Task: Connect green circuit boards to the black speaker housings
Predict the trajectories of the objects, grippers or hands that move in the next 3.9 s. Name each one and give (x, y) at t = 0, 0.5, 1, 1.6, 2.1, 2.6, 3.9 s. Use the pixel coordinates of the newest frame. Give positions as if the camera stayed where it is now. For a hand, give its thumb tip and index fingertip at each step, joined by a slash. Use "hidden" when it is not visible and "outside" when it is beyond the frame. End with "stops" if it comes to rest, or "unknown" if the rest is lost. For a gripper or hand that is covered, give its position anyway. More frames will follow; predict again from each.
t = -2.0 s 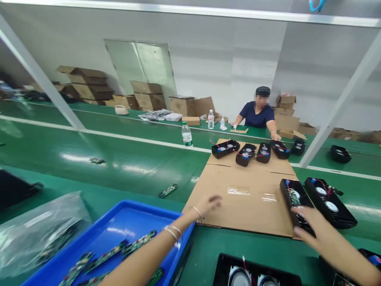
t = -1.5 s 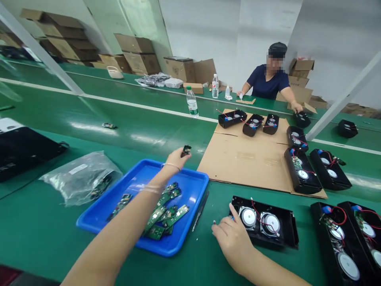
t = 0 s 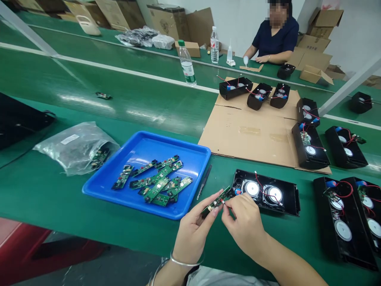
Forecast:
green circuit board: (218, 202) (218, 202) (234, 228) (251, 190) stops
left hand: (219, 207)/(220, 192) (219, 208)/(220, 201) (241, 236)/(238, 223) (257, 194)/(255, 183) (257, 195)/(254, 183) (258, 196)/(256, 187) (258, 195)/(255, 183)
right hand: (228, 203)/(225, 217) (226, 206)/(225, 218) (276, 201)/(270, 198) (265, 189)/(262, 188) (260, 192)/(256, 191) (258, 192)/(257, 196) (265, 198)/(269, 202)

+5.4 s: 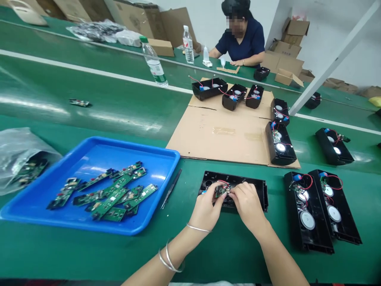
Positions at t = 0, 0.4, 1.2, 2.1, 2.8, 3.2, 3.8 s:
black speaker housing: (234, 191) (234, 191) (246, 203) (314, 145) stops
black speaker housing: (234, 96) (234, 96) (234, 96) (234, 96) (237, 92) (229, 102) (230, 137)
black speaker housing: (280, 111) (280, 111) (280, 111) (280, 111) (274, 108) (271, 107) (252, 131)
green circuit board: (221, 191) (213, 196) (250, 213) (321, 137) (315, 132) stops
left hand: (224, 193)/(227, 186) (224, 196)/(229, 189) (212, 183)/(214, 187) (250, 136)/(247, 133) (231, 109)/(231, 104) (221, 129)/(222, 125) unknown
right hand: (229, 191)/(229, 196) (228, 191)/(226, 190) (257, 229)/(265, 196) (310, 141)/(317, 145) unknown

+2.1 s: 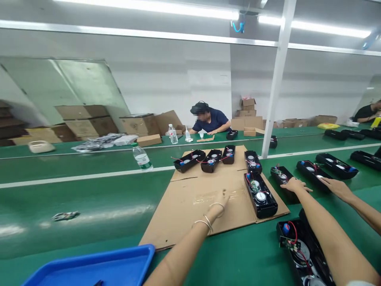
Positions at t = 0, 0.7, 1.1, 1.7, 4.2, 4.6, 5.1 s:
black speaker housing: (211, 160) (208, 159) (198, 175) (166, 238) (166, 238) (166, 238) outside
black speaker housing: (252, 161) (245, 159) (241, 158) (228, 189) (228, 197) stops
left hand: (230, 193)/(228, 190) (208, 172)/(207, 167) (201, 196)/(202, 191) unknown

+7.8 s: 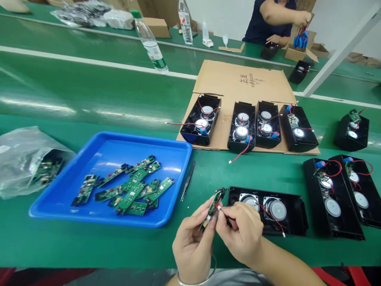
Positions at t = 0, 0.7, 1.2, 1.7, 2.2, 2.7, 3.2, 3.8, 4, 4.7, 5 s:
green circuit board: (213, 208) (209, 231) (252, 219) (255, 213) (253, 219) (251, 223) (252, 220) (256, 213) (258, 213) (258, 218) (268, 220)
left hand: (213, 220)/(208, 217) (216, 232)/(211, 216) (257, 225)/(255, 211) (257, 217)/(257, 205) (255, 221)/(262, 211) (253, 224)/(261, 217) (254, 225)/(257, 213) (260, 218)/(262, 204) (259, 217)/(263, 205) (259, 218)/(269, 212) (264, 216)/(271, 211)
right hand: (223, 210)/(220, 216) (282, 217)/(264, 216) (278, 214)/(276, 214) (270, 213)/(268, 218) (265, 213)/(261, 222) (257, 219)/(254, 214) (262, 201)/(253, 200) (271, 219)/(264, 224) (270, 217)/(262, 220) (265, 215)/(260, 210) (268, 214)/(260, 207)

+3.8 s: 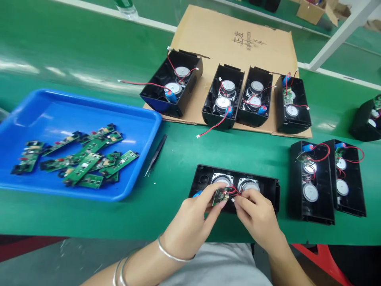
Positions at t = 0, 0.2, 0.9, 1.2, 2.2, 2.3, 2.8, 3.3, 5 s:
black speaker housing: (235, 190) (235, 190) (235, 190) (235, 190) (235, 190) (235, 190) (235, 190) (235, 190) (340, 111)
green circuit board: (220, 196) (223, 196) (222, 202) (233, 205) (247, 199) (248, 197) (248, 199) (245, 196) (349, 97)
left hand: (223, 202)/(230, 188) (223, 201)/(231, 188) (222, 202)/(235, 197) (228, 201)/(238, 195) (238, 202)/(241, 200) (238, 202)/(242, 203) (236, 200)/(239, 208) (234, 198)/(235, 207) unknown
right hand: (238, 203)/(231, 208) (237, 201)/(230, 203) (231, 199)/(229, 193) (236, 198)/(228, 190) (259, 199)/(253, 198) (260, 198)/(254, 200) (263, 197)/(256, 200) (256, 209)/(244, 206) (341, 106)/(348, 99)

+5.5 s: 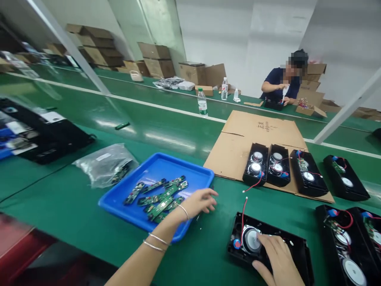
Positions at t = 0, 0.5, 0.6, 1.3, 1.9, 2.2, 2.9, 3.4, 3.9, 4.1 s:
green circuit board: (175, 183) (177, 183) (178, 184) (217, 231) (221, 233) (222, 237) (238, 247) (248, 254) (248, 242) (250, 243)
right hand: (258, 262)/(254, 239) (244, 215)/(242, 214) (243, 216)/(239, 214) (230, 227)/(225, 230) (230, 230)/(225, 229) (231, 226)/(226, 232) (286, 262)/(270, 257) (274, 252)/(270, 256) (267, 244)/(263, 252) (264, 244)/(261, 255)

